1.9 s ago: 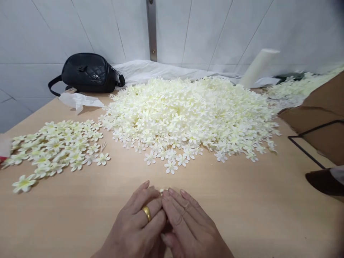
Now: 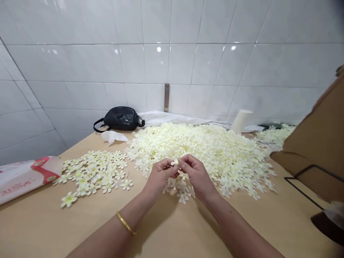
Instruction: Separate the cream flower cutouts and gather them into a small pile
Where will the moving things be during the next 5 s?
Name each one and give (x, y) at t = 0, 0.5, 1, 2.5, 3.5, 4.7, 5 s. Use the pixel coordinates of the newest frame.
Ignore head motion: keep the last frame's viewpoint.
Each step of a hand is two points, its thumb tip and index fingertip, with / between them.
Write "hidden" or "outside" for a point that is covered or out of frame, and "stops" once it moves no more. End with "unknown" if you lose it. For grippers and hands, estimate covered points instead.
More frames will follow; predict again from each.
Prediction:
cream flower cutout: (175, 163) (173, 165) (173, 168) (175, 167) (174, 167) (180, 179) (182, 208)
left hand: (181, 166)/(179, 168) (174, 164)/(174, 171) (172, 160)/(173, 171) (176, 168)/(175, 169) (174, 170)/(174, 171) (174, 178)/(174, 181) (175, 205)/(175, 208)
right hand: (180, 160)/(182, 167) (178, 168)/(174, 165) (180, 169)/(177, 176) (180, 168)/(177, 172) (177, 170)/(171, 168) (193, 156)/(193, 161) (192, 156)/(191, 161)

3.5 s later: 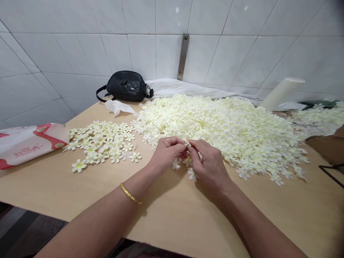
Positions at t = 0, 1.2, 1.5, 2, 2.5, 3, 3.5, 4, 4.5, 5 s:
cream flower cutout: (187, 144) (193, 158) (193, 186) (198, 198) stops
cream flower cutout: hidden (211, 138) (211, 136) (191, 145) (189, 151) (190, 145) (190, 144) (192, 149) (193, 149) hidden
left hand: (188, 148)/(188, 149) (188, 157)/(187, 160) (187, 184)/(186, 188) (193, 146)/(191, 149) (191, 145)/(186, 155) (186, 136)/(189, 149) (189, 145)/(186, 139) (193, 146)/(190, 141) (191, 146)/(187, 151) (200, 139)/(191, 146)
right hand: (191, 148)/(184, 145) (215, 133)/(214, 139) (213, 134)/(211, 140) (195, 144)/(194, 151) (192, 144)/(191, 152) (199, 147)/(194, 150) (198, 142)/(192, 145) (196, 142)/(197, 151) (201, 139)/(197, 147) (213, 134)/(210, 146)

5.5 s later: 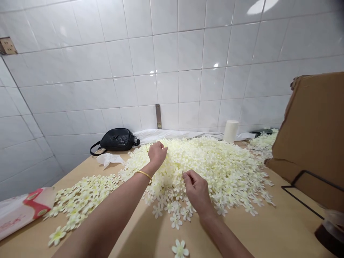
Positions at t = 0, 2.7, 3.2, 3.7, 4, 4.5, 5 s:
cream flower cutout: (180, 249) hidden hidden hidden outside outside outside
right hand: (183, 174)/(186, 185) (141, 238)/(140, 254) (144, 240)/(141, 257) (154, 228)/(150, 239) (182, 228)/(177, 234) (176, 236)/(173, 247) (173, 230)/(168, 243)

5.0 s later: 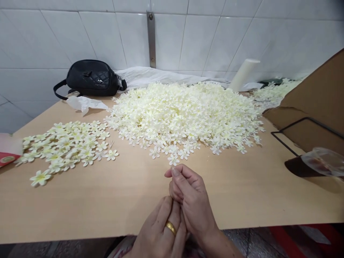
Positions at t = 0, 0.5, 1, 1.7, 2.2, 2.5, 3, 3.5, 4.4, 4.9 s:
cream flower cutout: (173, 202) (173, 195) (175, 193) (151, 136) (147, 136) (149, 137) (152, 136) (146, 136) (151, 138) (148, 138)
left hand: (182, 229)/(188, 221) (169, 193)/(172, 195) (170, 189)/(172, 192) (156, 136)/(153, 128) (150, 138)/(148, 135) (156, 139)/(152, 136) (155, 138)/(152, 144) (149, 130)/(150, 139) (153, 134)/(151, 142) (151, 131)/(151, 141)
right hand: (174, 169)/(168, 179) (209, 188)/(201, 186) (201, 176)/(195, 180) (157, 134)/(156, 136) (155, 138)/(151, 137) (154, 136)/(154, 139) (157, 129)/(159, 140) (157, 138)/(152, 141) (159, 136)/(162, 144) (157, 137)/(156, 143)

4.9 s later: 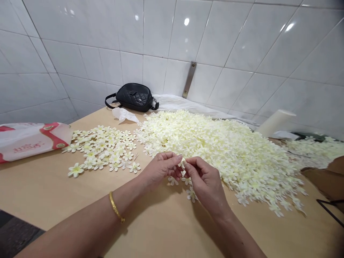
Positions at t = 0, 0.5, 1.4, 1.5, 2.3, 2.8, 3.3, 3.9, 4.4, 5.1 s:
cream flower cutout: (182, 164) (186, 165) (188, 171) (188, 171) (179, 205) stops
cream flower cutout: hidden hidden hidden hidden (194, 164) (186, 165) (182, 165) (187, 166) (203, 155) (228, 151)
left hand: (184, 157)/(181, 166) (185, 158)/(182, 167) (191, 171)/(183, 177) (191, 171)/(183, 178) (192, 202)/(187, 198) (190, 170)/(182, 175) (184, 158)/(184, 171) (187, 165)/(185, 170) (181, 164)/(179, 167) (182, 162)/(177, 167)
right hand: (188, 165)/(184, 170) (190, 164)/(191, 173) (191, 162)/(190, 168) (192, 163)/(192, 172) (198, 159)/(199, 166) (193, 164)/(191, 168) (189, 167)/(183, 172) (192, 167)/(189, 175) (206, 155)/(204, 163) (218, 139)/(211, 141)

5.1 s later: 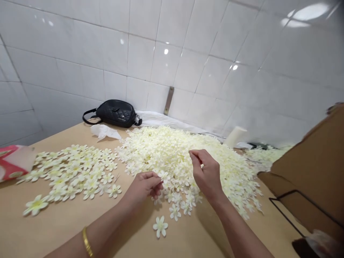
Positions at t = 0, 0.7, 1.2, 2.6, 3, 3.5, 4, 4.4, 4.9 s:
cream flower cutout: (202, 166) (167, 184) (170, 187) (169, 182) (167, 185) (166, 184) (166, 185) (170, 187) (171, 186)
left hand: (164, 179)/(160, 185) (169, 186)/(167, 191) (170, 185)/(169, 192) (169, 185)/(166, 188) (170, 187)/(166, 185) (169, 185)/(162, 189) (166, 177)/(165, 189) (171, 189)/(168, 190) (170, 187)/(168, 188)
right hand: (193, 155)/(188, 157) (171, 185)/(163, 188) (173, 186)/(165, 189) (173, 181)/(171, 186) (171, 182)/(171, 189) (174, 183)/(168, 183) (174, 189)/(166, 193) (175, 185)/(172, 193) (173, 183)/(173, 191)

